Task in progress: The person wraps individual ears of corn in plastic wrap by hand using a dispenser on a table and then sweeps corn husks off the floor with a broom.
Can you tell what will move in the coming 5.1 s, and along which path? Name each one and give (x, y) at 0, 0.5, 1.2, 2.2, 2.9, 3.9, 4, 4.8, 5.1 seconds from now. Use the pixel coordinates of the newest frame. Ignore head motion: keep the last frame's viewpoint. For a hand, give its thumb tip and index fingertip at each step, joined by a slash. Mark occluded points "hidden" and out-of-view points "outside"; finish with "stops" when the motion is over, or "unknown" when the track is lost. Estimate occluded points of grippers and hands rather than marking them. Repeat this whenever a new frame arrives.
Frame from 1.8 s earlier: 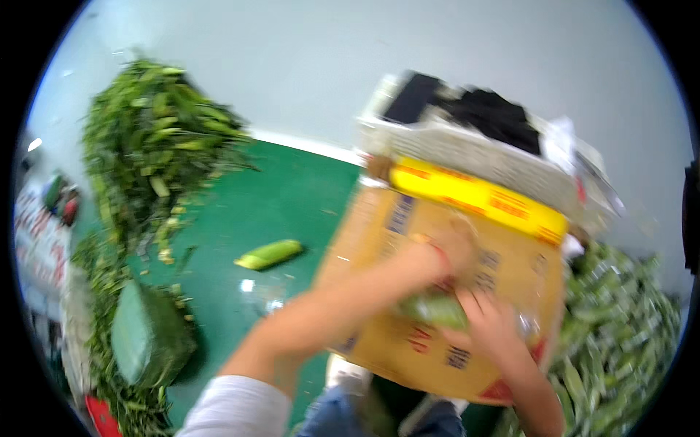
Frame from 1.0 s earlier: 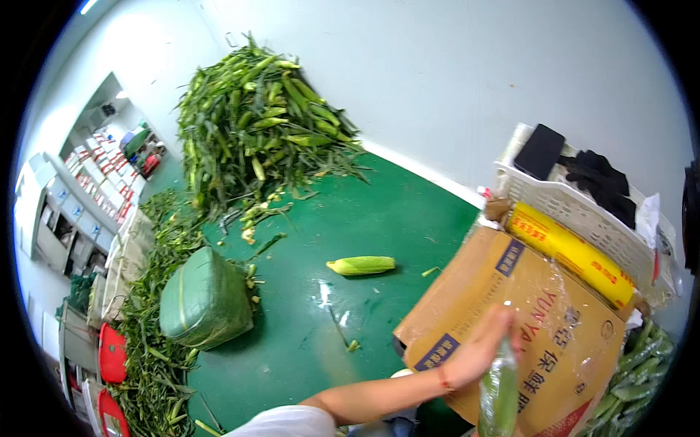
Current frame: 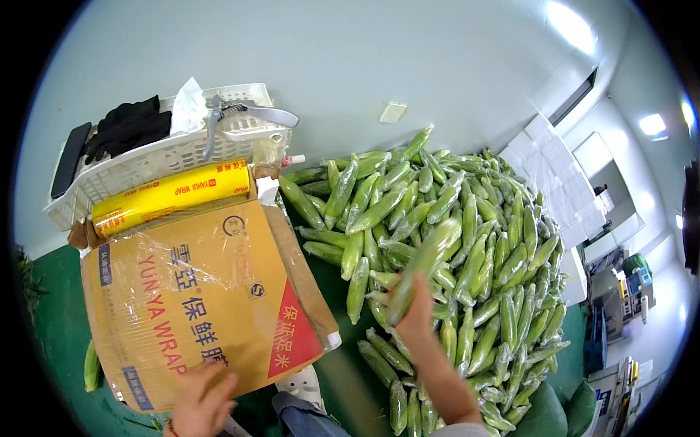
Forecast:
ear of corn in green husk: (92, 366) (92, 366) (92, 366) (175, 355) (190, 363) (154, 381) (135, 374) outside (455, 365)
sheet of clear plastic wrap: (180, 257) (188, 260) (220, 275) (210, 311) (225, 330) (262, 387) (247, 384) (264, 387) (347, 308)
left hand: (231, 404)/(230, 376) (145, 303)/(137, 282) (119, 381)/(101, 361) (189, 373)/(187, 339) (217, 366)/(206, 340) (189, 381)/(169, 332) (177, 382)/(152, 324) outside/(216, 399) (343, 421)/(355, 375)
right hand: (421, 274)/(404, 277) (260, 273)/(257, 260) (329, 355)/(331, 347) (272, 367)/(264, 349) (224, 346)/(231, 334) (231, 362)/(219, 396) (225, 363)/(210, 405) (454, 364)/(434, 315) (364, 367)/(369, 322)

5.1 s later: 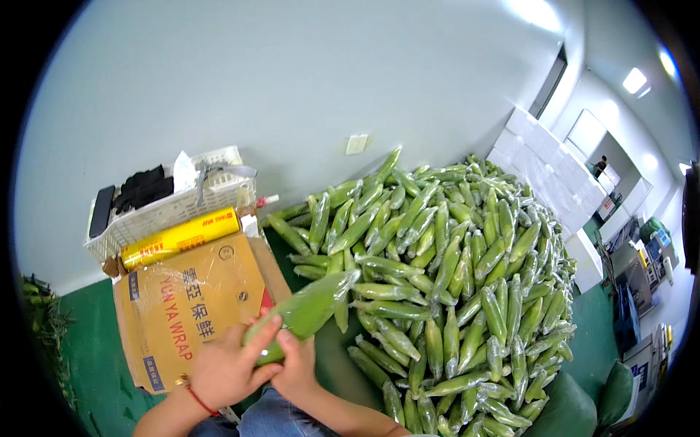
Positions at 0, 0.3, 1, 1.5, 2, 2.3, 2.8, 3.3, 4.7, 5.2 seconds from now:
ear of corn in green husk: (303, 311) (429, 249) hidden hidden hidden hidden hidden hidden hidden hidden
cardboard box plastic wrap dispenser: (197, 306) (197, 306) (197, 310) (198, 295) (176, 296) (125, 300) (99, 331) stops
sheet of clear plastic wrap: (303, 311) (427, 248) hidden hidden hidden hidden hidden hidden hidden hidden
left hand: (272, 376)/(270, 335) (218, 382)/(210, 357) (137, 361)/(128, 356) (145, 337)/(130, 334) (143, 342)/(138, 335) (145, 348)/(143, 342) outside outside unknown
right hand: (280, 332)/(289, 305) (436, 259)/(442, 259) (289, 319)/(292, 302) (307, 296)/(307, 288) (309, 286)/(311, 277) (192, 347)/(180, 334) (201, 360)/(178, 352) (138, 380)/(142, 373) unknown

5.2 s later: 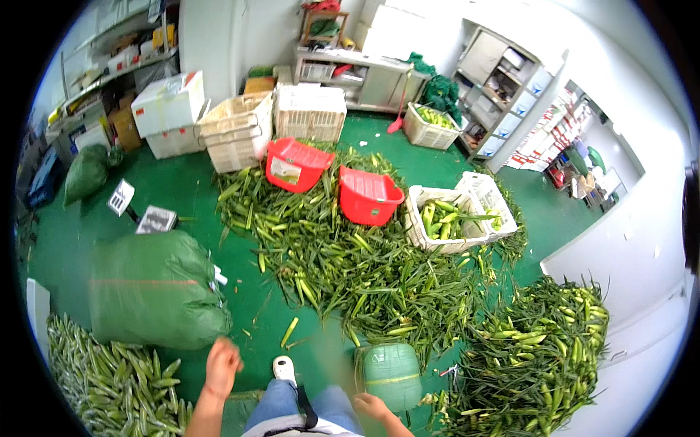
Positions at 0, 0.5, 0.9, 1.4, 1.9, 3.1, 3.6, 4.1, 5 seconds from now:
red broom: (396, 123) (396, 123) (396, 123) (396, 123) (396, 123) (396, 123) (404, 126) (429, 166) (415, 268)
left hand: (234, 353)/(233, 355) (381, 152)/(397, 150) (331, 99)/(341, 95) (306, 163)/(302, 167) (292, 200)/(289, 206) (409, 78)/(411, 78) (412, 79)/(415, 80) (415, 90)/(417, 95) (430, 155)/(434, 167)
right hand: (362, 401)/(362, 399) (407, 370)/(405, 373) (400, 269)/(398, 273) (431, 243)/(431, 251) (431, 205)/(431, 211) (409, 134)/(407, 135) (379, 108)/(375, 111) (355, 113)/(355, 115) (332, 117)/(331, 119)

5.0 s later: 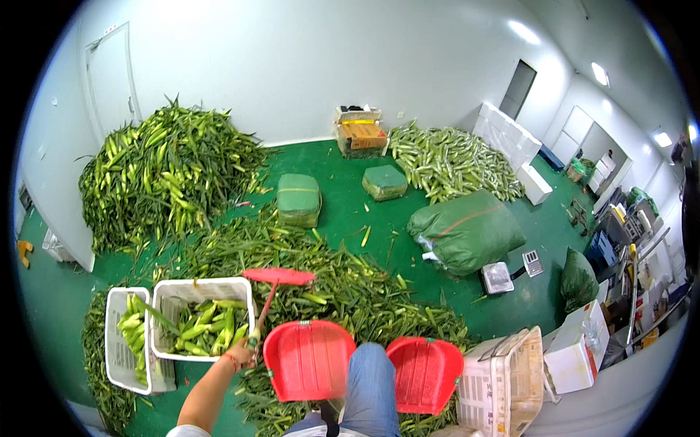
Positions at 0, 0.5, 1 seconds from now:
red broom: (278, 277) (301, 269) (373, 214)
left hand: (261, 351)/(254, 337) (289, 342)/(286, 331) (364, 221)/(361, 219)
right hand: outside (416, 337)/(414, 341) (435, 253)/(432, 254)

